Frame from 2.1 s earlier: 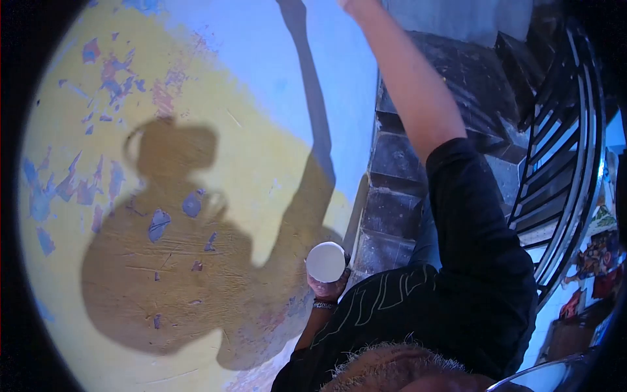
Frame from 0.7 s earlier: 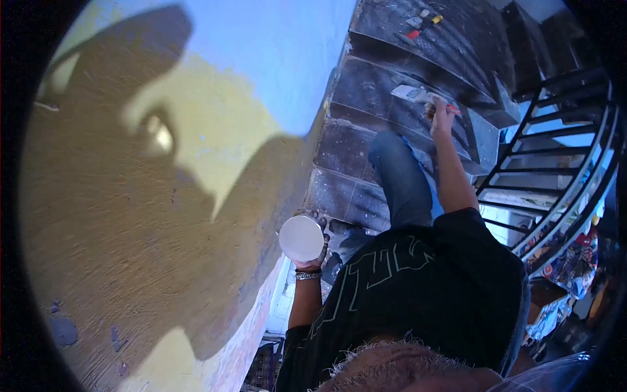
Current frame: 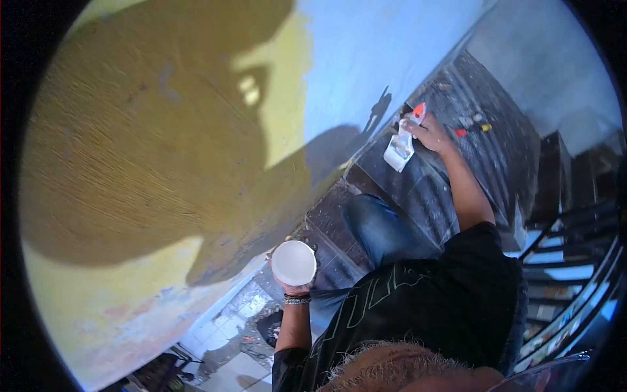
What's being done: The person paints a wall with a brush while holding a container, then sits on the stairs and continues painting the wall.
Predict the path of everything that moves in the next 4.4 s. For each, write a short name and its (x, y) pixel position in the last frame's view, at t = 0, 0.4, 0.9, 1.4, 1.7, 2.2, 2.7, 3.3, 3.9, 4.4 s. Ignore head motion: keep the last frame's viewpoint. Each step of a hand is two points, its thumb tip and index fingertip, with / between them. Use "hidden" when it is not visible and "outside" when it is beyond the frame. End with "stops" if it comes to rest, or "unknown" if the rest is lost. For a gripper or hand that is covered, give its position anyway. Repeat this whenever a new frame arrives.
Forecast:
white plastic paint cup: (294, 264) (299, 257) (342, 285) (360, 287) (358, 304) (407, 298) (420, 282) (399, 282) (395, 281) (391, 281)
paintbrush with orange-tipped handle: (406, 137) (402, 145) (401, 148) (399, 145) (395, 151) (403, 154) (461, 175) (442, 229) (424, 268) (445, 263)
left hand: (270, 257)/(284, 242) (282, 261)/(289, 234) (336, 299)/(328, 270) (348, 304)/(341, 275) (341, 317)/(331, 292) (410, 317)/(392, 294) (420, 315)/(408, 287) (391, 314)/(385, 289) (387, 312)/(378, 285) (386, 310)/(378, 285)
right hand: (405, 122)/(404, 125) (389, 136)/(395, 138) (390, 145)/(393, 144) (385, 144)/(391, 140) (399, 151)/(393, 145) (417, 145)/(402, 140) (476, 158)/(464, 150) (448, 214)/(440, 213) (428, 268)/(417, 264) (461, 251)/(448, 256)

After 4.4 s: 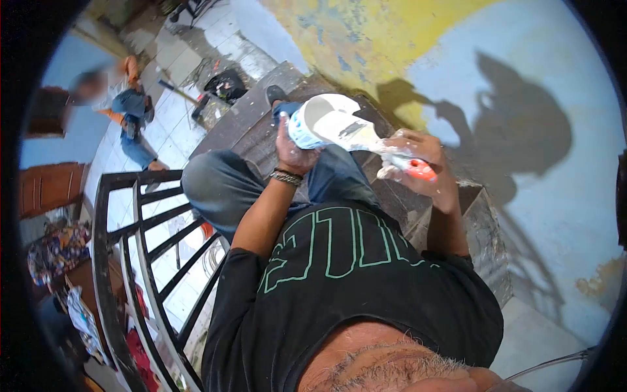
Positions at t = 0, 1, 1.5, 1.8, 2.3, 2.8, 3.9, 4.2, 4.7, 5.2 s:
white plastic paint cup: (319, 122) (362, 101) (367, 104) (370, 107) (368, 106) (273, 127) (134, 214) stops
paintbrush with orange-tipped handle: (372, 143) (417, 142) (407, 146) (413, 143) (419, 139) (402, 116) (398, 128) (383, 135) (404, 127) (393, 137)
left hand: (282, 112)/(317, 104) (328, 85)/(362, 88) (334, 87)/(369, 90) (340, 89)/(374, 94) (336, 88)/(369, 92) (245, 128)/(271, 113) (135, 217)/(135, 186) stops
right hand: (385, 174)/(384, 145) (454, 198)/(425, 160) (412, 181)/(404, 158) (418, 172)/(414, 155) (416, 162)/(420, 147) (401, 117)/(397, 117) (398, 130)/(392, 130) (383, 134)/(377, 136) (405, 126)/(402, 125) (393, 135)/(388, 135)

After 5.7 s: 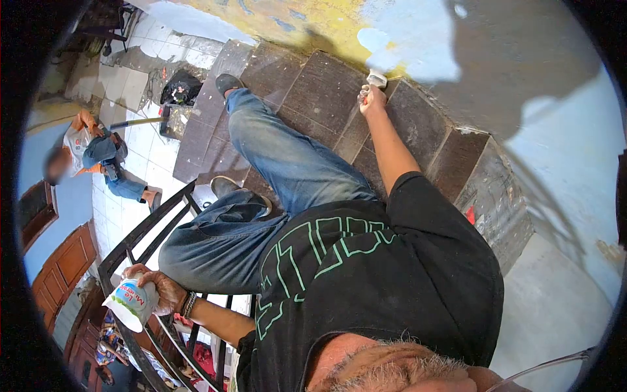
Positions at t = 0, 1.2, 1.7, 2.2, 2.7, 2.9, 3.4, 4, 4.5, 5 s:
paintbrush with orange-tipped handle: (374, 84) (368, 89) (381, 85) (399, 94) (395, 95) (425, 112) (405, 98) (426, 120) (425, 108) (397, 75)
left hand: (134, 308)/(121, 278) (134, 306)/(120, 279) (134, 306)/(121, 279) (133, 306)/(120, 280) (133, 308)/(120, 281) (134, 309)/(120, 281) (133, 309)/(120, 281) (134, 311)/(121, 284) (135, 312)/(120, 284) (141, 319)/(123, 288)
right hand: (368, 82)/(365, 85) (365, 85)/(363, 88) (371, 83)/(371, 83) (391, 99)/(391, 99) (395, 102)/(390, 101) (417, 114)/(414, 113) (401, 99)/(399, 100) (424, 118)/(421, 117) (417, 105)/(416, 108) (393, 92)/(390, 93)

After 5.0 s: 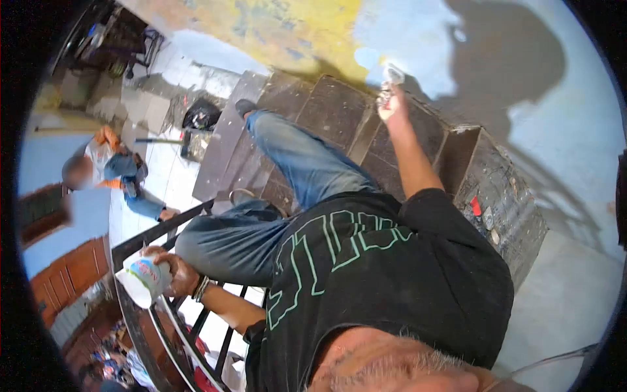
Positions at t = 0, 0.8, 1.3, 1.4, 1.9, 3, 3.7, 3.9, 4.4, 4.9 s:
paintbrush with orange-tipped handle: (390, 83) (362, 102) (371, 94) (373, 93) (384, 84) (371, 100) (360, 100) (363, 98) (374, 93) (351, 99)
left hand: (149, 295)/(136, 264) (147, 284)/(138, 256) (144, 274)/(137, 246) (144, 273)/(137, 244) (144, 277)/(138, 252) stops
right hand: (389, 98)/(386, 99) (358, 99)/(357, 102) (369, 95)/(366, 96) (374, 94)/(369, 95) (385, 90)/(374, 90) (364, 97)/(365, 99) (354, 97)/(353, 99) (354, 96)/(353, 98) (365, 87)/(365, 89) (350, 98)/(345, 100)

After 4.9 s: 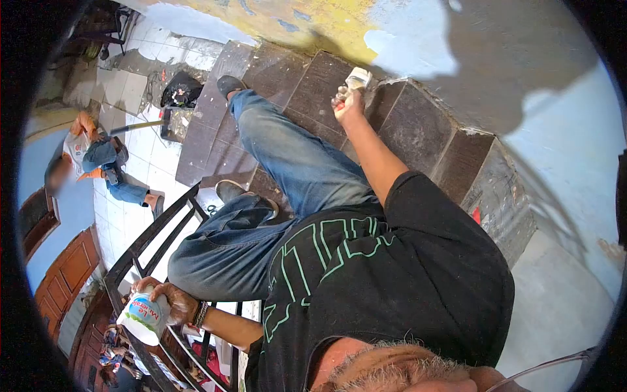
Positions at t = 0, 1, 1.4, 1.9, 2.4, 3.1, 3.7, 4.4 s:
paintbrush with orange-tipped handle: (354, 85) (379, 72) (365, 94) (363, 85) (356, 80) (358, 72) (400, 45) (354, 75)
right hand: (353, 84)/(346, 86) (380, 68)/(374, 70) (367, 93)/(359, 97) (359, 81)/(354, 84) (357, 79)/(351, 83) (357, 68)/(354, 70) (407, 45)/(397, 47) (354, 69)/(351, 74)

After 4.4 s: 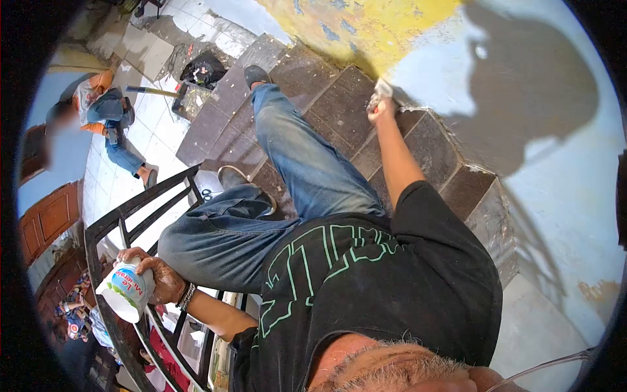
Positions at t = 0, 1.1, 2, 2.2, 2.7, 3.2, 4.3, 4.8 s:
white plastic paint cup: (126, 290) (126, 285) (126, 285) (134, 282) (186, 240) (240, 204) (201, 197) (227, 179)
paintbrush with orange-tipped handle: (380, 95) (373, 91) (382, 109) (355, 118) (419, 116) (486, 116) (293, 117) (232, 182)
left hand: (129, 295)/(116, 262) (126, 285)/(116, 258) (127, 288)/(115, 258) (139, 292)/(123, 253) (174, 260)/(178, 210) (197, 218)/(227, 183) (195, 206)/(191, 181) (193, 187)/(215, 160)
right hand: (381, 90)/(378, 93) (372, 90)/(367, 94) (380, 110)/(376, 114) (360, 126)/(353, 131) (418, 126)/(412, 116) (482, 152)/(489, 123) (331, 127)/(324, 98) (258, 172)/(239, 161)

